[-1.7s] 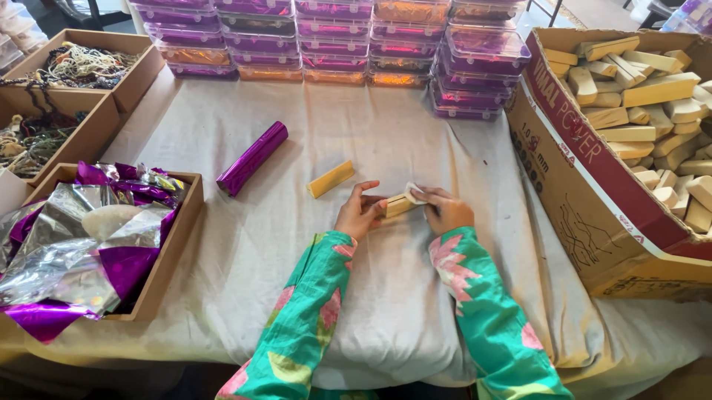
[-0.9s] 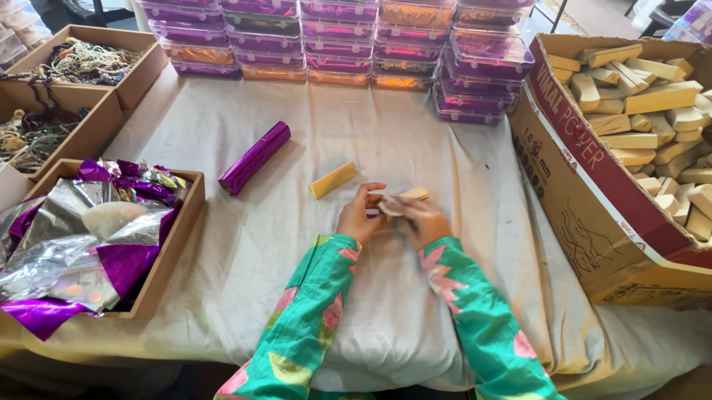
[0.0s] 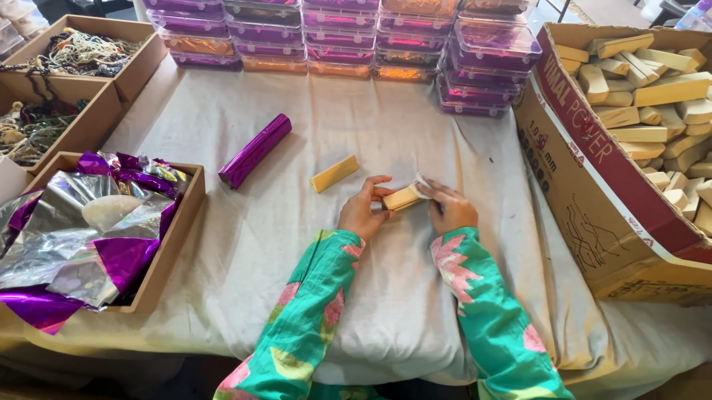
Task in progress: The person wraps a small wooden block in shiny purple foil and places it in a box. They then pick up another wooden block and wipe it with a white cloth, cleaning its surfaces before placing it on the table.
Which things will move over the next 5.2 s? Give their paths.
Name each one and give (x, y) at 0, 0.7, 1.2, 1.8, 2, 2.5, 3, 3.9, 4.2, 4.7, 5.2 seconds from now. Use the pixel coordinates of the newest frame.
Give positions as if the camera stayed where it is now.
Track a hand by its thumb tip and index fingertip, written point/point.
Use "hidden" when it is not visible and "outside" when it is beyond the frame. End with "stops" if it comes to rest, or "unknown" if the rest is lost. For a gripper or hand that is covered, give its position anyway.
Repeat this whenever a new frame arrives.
small wooden block: (403, 198) (398, 202) (403, 201) (418, 195) (405, 201) (406, 200) (397, 203) (401, 201) (406, 200) stops
small white cloth: (423, 187) (400, 198) (414, 194) (411, 199) (391, 209) (393, 208) (418, 194) (421, 193) (399, 203) (398, 202) (439, 189)
left hand: (392, 215)/(388, 180) (391, 213)/(384, 200) (392, 211)/(385, 202) (397, 216)/(386, 181) (394, 222)/(386, 183) (389, 218)/(385, 178) (391, 220)/(388, 193) (408, 221)/(401, 193) (395, 223)/(392, 199) (399, 220)/(385, 200) (395, 210)/(383, 181)
right hand: (432, 200)/(419, 184) (414, 207)/(402, 192) (421, 202)/(413, 188) (420, 208)/(411, 192) (403, 219)/(392, 205) (400, 220)/(388, 208) (427, 205)/(416, 189) (421, 202)/(413, 184) (409, 211)/(399, 194) (408, 217)/(395, 199) (438, 198)/(433, 180)

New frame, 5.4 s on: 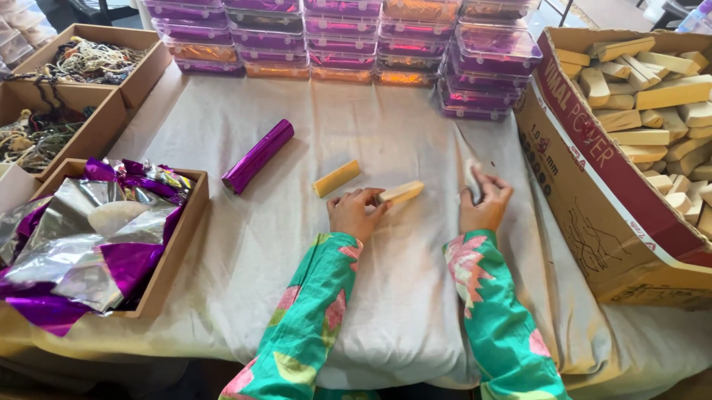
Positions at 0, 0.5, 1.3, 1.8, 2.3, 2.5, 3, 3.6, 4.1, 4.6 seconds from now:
small wooden block: (402, 193) (402, 203) (403, 205) (422, 191) (423, 195) (426, 194) (418, 197) (406, 207) stops
small wooden block: (336, 178) (336, 178) (347, 177) (404, 183) (412, 189) (416, 188) (411, 190) (406, 198) stops
left hand: (389, 204)/(381, 193) (392, 199)/(389, 187) (342, 193)/(337, 173) (405, 207)/(396, 181) (412, 218)/(407, 184) (413, 216)/(406, 181) (403, 218)/(399, 181) (384, 220)/(386, 189) (383, 214)/(383, 189) (383, 212)/(376, 184)
right hand: (461, 192)/(469, 170) (424, 195)/(415, 192) (403, 216)/(413, 202) (422, 195)/(425, 186) (427, 190)/(424, 186) (429, 190)/(423, 187) (423, 194)/(427, 176) (418, 218)/(420, 190) (424, 215)/(423, 189) (425, 216)/(423, 189)

